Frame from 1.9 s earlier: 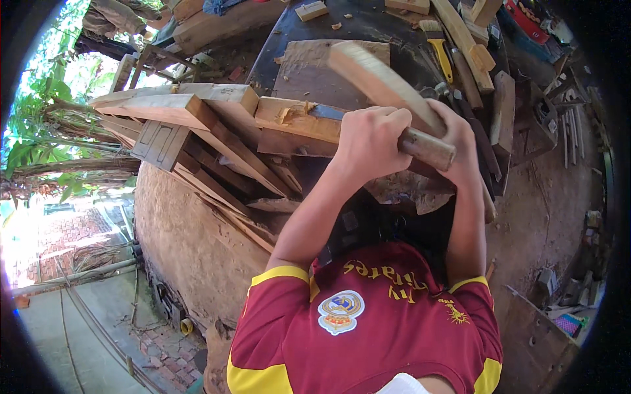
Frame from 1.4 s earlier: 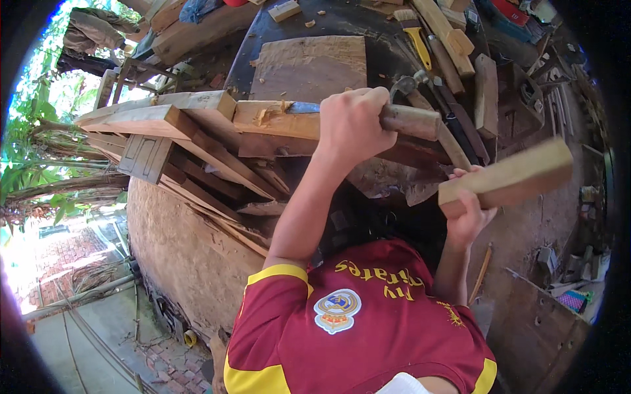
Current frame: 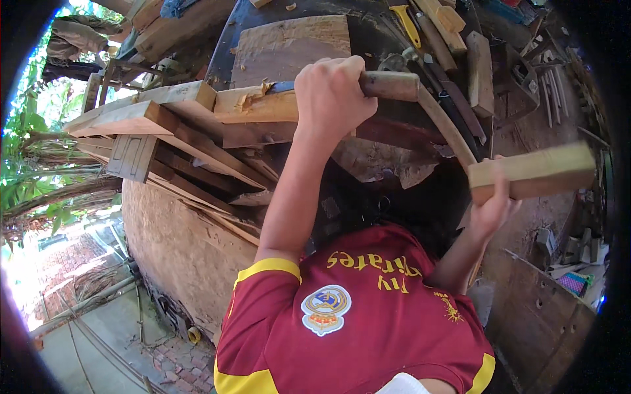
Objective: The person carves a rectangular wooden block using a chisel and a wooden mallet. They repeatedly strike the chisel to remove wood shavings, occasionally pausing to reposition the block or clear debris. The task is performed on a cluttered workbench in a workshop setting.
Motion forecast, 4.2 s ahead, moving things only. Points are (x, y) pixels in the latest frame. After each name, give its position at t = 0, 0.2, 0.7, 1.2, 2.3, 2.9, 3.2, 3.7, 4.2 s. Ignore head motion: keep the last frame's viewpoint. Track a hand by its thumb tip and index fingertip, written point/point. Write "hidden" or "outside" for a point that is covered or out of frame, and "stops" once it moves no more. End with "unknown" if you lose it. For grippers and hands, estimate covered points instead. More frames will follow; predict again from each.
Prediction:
wood-handled chisel: (345, 84) (347, 90) (348, 72) (344, 71) (336, 73) (343, 70) (337, 76) stops
long wooden mallet block: (532, 172) (535, 166) (454, 102) (438, 103) (492, 129) (467, 117) (509, 139) (501, 141) (426, 107)
left hand: (368, 88)/(357, 77) (380, 97)/(373, 84) (380, 77)/(371, 67) (380, 74)/(370, 65) (372, 76)/(360, 67) (373, 74)/(362, 66) (370, 76)/(360, 69) (369, 77)/(361, 69) (368, 72)/(360, 63)
right hand: (489, 164)/(499, 156) (500, 168)/(513, 160) (444, 163)/(459, 148) (410, 169)/(429, 143) (448, 173)/(458, 155) (427, 161)/(449, 146) (458, 160)/(470, 150) (448, 161)/(462, 148) (414, 165)/(432, 144)

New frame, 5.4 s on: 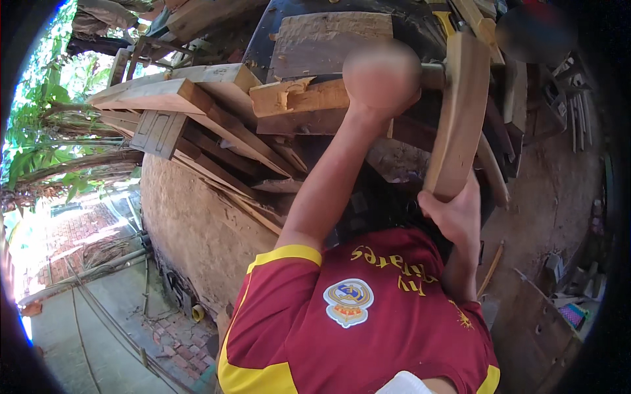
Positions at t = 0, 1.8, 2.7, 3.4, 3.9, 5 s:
wood-handled chisel: (380, 76) (382, 120) (397, 108) (309, 12) (271, 3) outside
long wooden mallet block: (458, 114) (434, 46) (434, 46) (434, 46) (419, 27) hidden
partly carved wooden block: (305, 96) (305, 96) (338, 88) (352, 51) (335, 38) (318, 7)
left hand: (409, 78)/(403, 70) (203, 358)/(220, 382) (202, 359)/(238, 360) (324, 32)/outside outside outside
right hand: (438, 187)/(454, 162) (401, 152)/(412, 125) (402, 133)/(416, 107) outside (426, 53)/(435, 20) unknown

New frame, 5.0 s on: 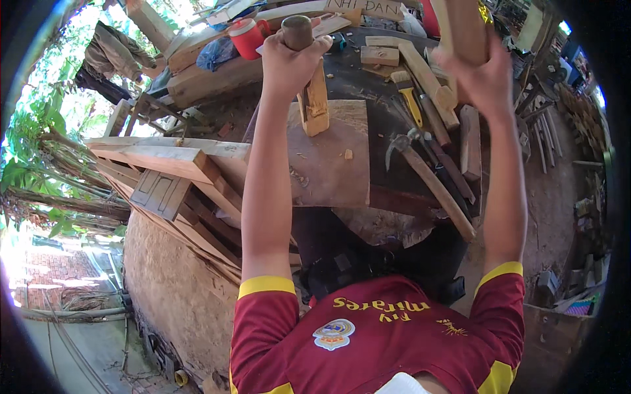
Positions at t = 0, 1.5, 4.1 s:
wood-handled chisel: (300, 61) (288, 76) (186, 82)
long wooden mallet block: (460, 28) (452, 58) hidden
partly carved wooden block: (314, 96) (309, 92) (223, 100)
left hand: (326, 40)/(318, 27) (300, 39)/(302, 39) (187, 47)/(193, 45)
right hand: (437, 53)/(457, 27) (426, 65)/(440, 30) (279, 19)/outside

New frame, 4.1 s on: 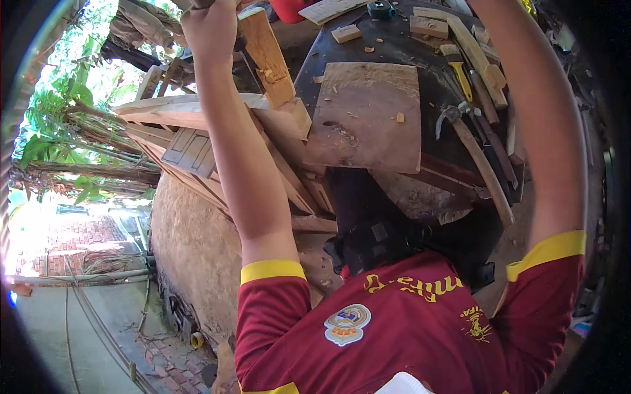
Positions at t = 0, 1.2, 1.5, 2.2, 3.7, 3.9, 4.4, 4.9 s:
wood-handled chisel: (229, 35) (362, 51) (370, 48) (358, 57) (424, 170) (415, 171) (416, 166) (420, 159)
partly carved wooden block: (266, 57) (385, 85) (389, 86) (394, 87) (385, 146) (384, 140) (377, 137) (379, 134)
left hand: (231, 1)/outside (385, 35)/(382, 42) (388, 36)/(383, 44) (385, 22)/(376, 38) (396, 161)/(345, 109) (391, 158)/(349, 96) (401, 178)/(345, 117) (405, 175)/(346, 116)

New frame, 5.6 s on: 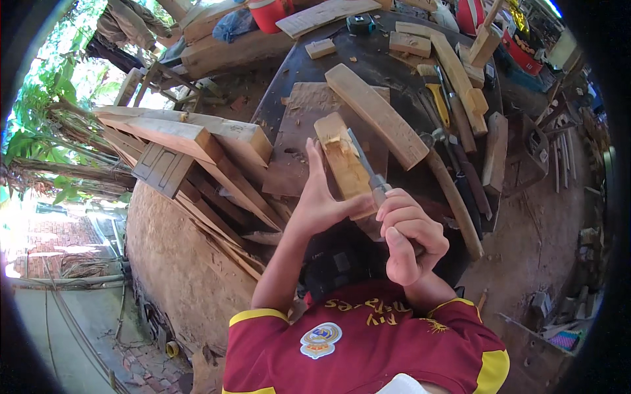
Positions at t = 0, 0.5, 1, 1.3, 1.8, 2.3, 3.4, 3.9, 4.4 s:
wood-handled chisel: (380, 188) (329, 194) (330, 180) (397, 147) (397, 118) (374, 112) (409, 128) (387, 122) (401, 189)
partly carved wooden block: (344, 164) (321, 162) (309, 136) (355, 153) (367, 136) hidden (366, 128) (358, 127) (346, 111)
left hand: (367, 193)/(310, 139) (319, 200)/(293, 173) (335, 166)/(304, 117) (350, 94)/(355, 84) (366, 43)/(371, 48) (348, 29)/(367, 58) (368, 73)/(386, 70) (357, 60)/(370, 77) (329, 56)/(350, 51)
right hand: (392, 232)/(394, 233) (290, 255)/(308, 252) (281, 163)/(310, 157) (358, 95)/(376, 103) (343, 77)/(358, 80) (333, 102)/(353, 103) (408, 60)/(416, 86) (362, 70)/(381, 84) (372, 198)/(391, 204)

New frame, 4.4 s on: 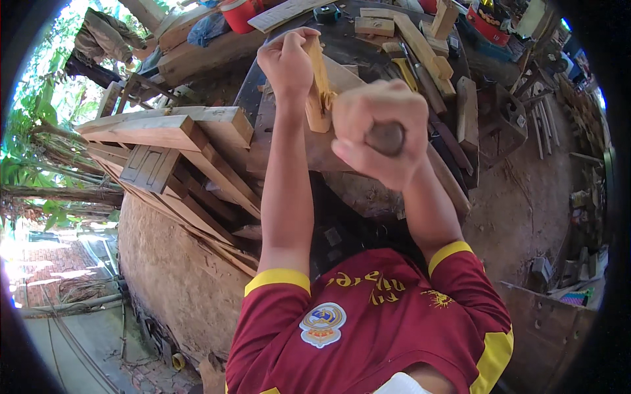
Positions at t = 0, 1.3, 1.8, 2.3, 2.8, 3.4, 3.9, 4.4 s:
wood-handled chisel: (370, 126) (408, 161) (397, 170) (387, 169) (346, 157) (335, 151) (332, 140) (333, 137)
partly carved wooden block: (317, 85) (277, 147) (280, 141) (254, 148) stops
left hand: (296, 38)/(314, 32) (266, 164)/(241, 159) (277, 162)/(249, 158) (266, 167)/(239, 176) (257, 168)/(229, 173) (259, 171)/(230, 170) (263, 170)/(233, 166) (333, 149)/(329, 112)
right hand: (344, 138)/(363, 142) (447, 154)/(449, 160) (414, 195)/(424, 175) (407, 190)/(406, 172) (370, 181)/(356, 159) (359, 166)/(343, 151) (358, 153)/(343, 140) (361, 142)/(347, 138)

